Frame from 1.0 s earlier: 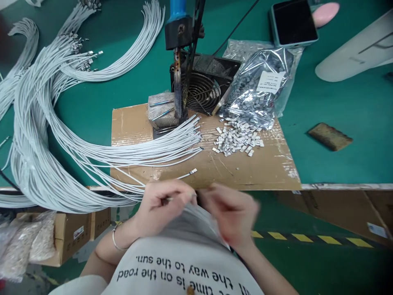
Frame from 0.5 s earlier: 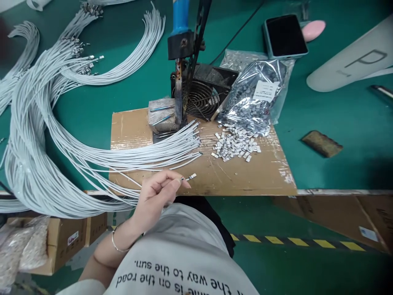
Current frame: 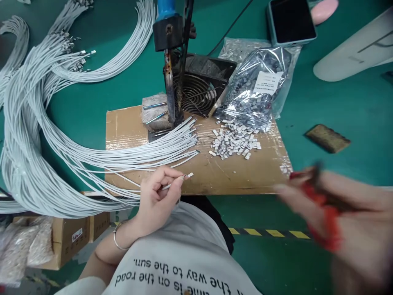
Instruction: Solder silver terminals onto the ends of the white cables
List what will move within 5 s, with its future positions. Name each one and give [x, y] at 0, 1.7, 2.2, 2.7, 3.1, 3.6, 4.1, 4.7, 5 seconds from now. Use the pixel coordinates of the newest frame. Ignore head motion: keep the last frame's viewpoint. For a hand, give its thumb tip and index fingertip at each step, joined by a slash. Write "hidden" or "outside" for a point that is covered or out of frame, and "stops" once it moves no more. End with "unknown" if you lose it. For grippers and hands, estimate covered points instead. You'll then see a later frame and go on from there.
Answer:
red-handled scissors: [321, 205] hidden hidden [364, 149] stops
thin solder wire: hidden hidden hidden hidden [235, 205] [237, 225] [217, 195] [223, 190] [229, 191]
left hand: [183, 177]/[184, 181] [175, 194]/[170, 208] [177, 181]/[179, 188] [181, 177]/[177, 184] [182, 179]/[178, 186] [187, 182]/[186, 191] [181, 175]/[179, 185] [182, 169]/[178, 178] [184, 171]/[181, 178]

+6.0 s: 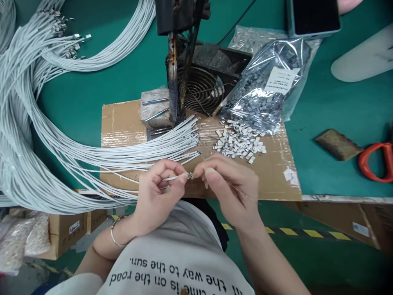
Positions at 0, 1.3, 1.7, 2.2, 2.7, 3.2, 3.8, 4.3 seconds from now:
white cable: [170, 179] [158, 161] [159, 160] [163, 164] [165, 166] [165, 168] [160, 159] [158, 154]
thin solder wire: [241, 193] [269, 203] [275, 200] [252, 181] [234, 177] [237, 182] [231, 188] [215, 190]
small silver terminal: hidden [218, 168] [217, 166] [204, 158] [187, 160] [187, 165] [182, 154] [178, 147]
left hand: [189, 175]/[184, 180] [175, 155]/[172, 160] [173, 155]/[171, 160] [178, 160]/[176, 165] [180, 161]/[179, 165] [180, 166]/[179, 168] [176, 156]/[173, 159] [173, 151]/[170, 153]
right hand: [202, 169]/[197, 183] [228, 160]/[226, 163] [219, 165]/[219, 168] [206, 157]/[209, 157] [187, 156]/[189, 162] [188, 159]/[190, 165] [213, 160]/[213, 140] [184, 167]/[190, 176]

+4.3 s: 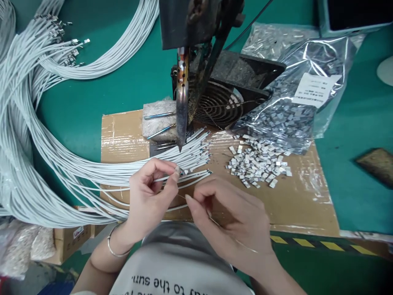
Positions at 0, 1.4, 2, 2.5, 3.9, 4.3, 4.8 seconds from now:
white cable: [161, 179] [160, 170] [160, 166] stops
thin solder wire: [233, 238] [241, 214] [240, 205] [240, 202] [237, 200] stops
small silver terminal: [185, 171] [183, 158] [184, 153] stops
left hand: [178, 175]/[176, 178] [175, 165]/[175, 167] [177, 159]/[176, 162] [177, 155]/[175, 159] stops
right hand: [192, 197]/[201, 213] [194, 175]/[200, 179] [194, 170]/[201, 175] [194, 166]/[202, 169] [194, 165]/[201, 168] stops

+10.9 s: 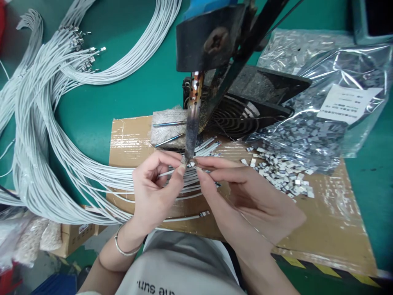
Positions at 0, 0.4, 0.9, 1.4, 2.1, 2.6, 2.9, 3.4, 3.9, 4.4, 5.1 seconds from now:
white cable: [166, 174] [165, 174] [164, 173] [166, 175] [194, 275] stops
white cable: hidden hidden hidden hidden [192, 194] [195, 226] [203, 259] [178, 214] [182, 212] [184, 219] [181, 215]
thin solder wire: [252, 225] [249, 226] [247, 225] [248, 224] [370, 246] [349, 287] [357, 293] [273, 251] [271, 254] [270, 246] [242, 231]
small silver terminal: [192, 164] [191, 164] [190, 164] [190, 165] [206, 235] [219, 294] stops
small silver terminal: hidden hidden hidden hidden hidden hidden [258, 202] [209, 209] [204, 209] [207, 225] [202, 209]
left hand: [184, 166]/[183, 172] [183, 165]/[183, 173] [184, 165]/[183, 173] [186, 167]/[184, 175] [188, 225]/[194, 227] [171, 217]/[179, 223] [207, 258]/[202, 259] [202, 206]/[192, 212] [205, 210]/[189, 213] [205, 220]/[190, 223] [201, 205]/[191, 221]
right hand: [200, 175]/[201, 177] [197, 176]/[199, 177] [198, 177]/[198, 178] [200, 175]/[202, 182] outside/[334, 240] [262, 218]/[256, 215] [267, 214]/[263, 216] [207, 207]/[205, 211] [208, 211]/[203, 215] [202, 223]/[204, 229] [203, 209]/[201, 220]

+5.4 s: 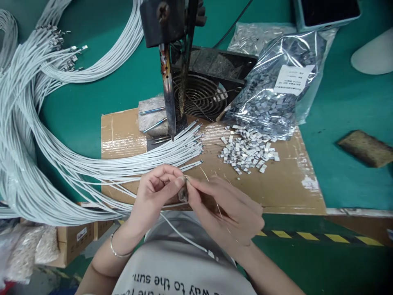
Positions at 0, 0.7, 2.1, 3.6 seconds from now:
thin solder wire: [220, 211] [234, 201] [248, 194] [238, 191]
right hand: [190, 185]/[181, 184] [195, 171]/[190, 174] [205, 170]/[205, 170] [191, 171]/[192, 174]

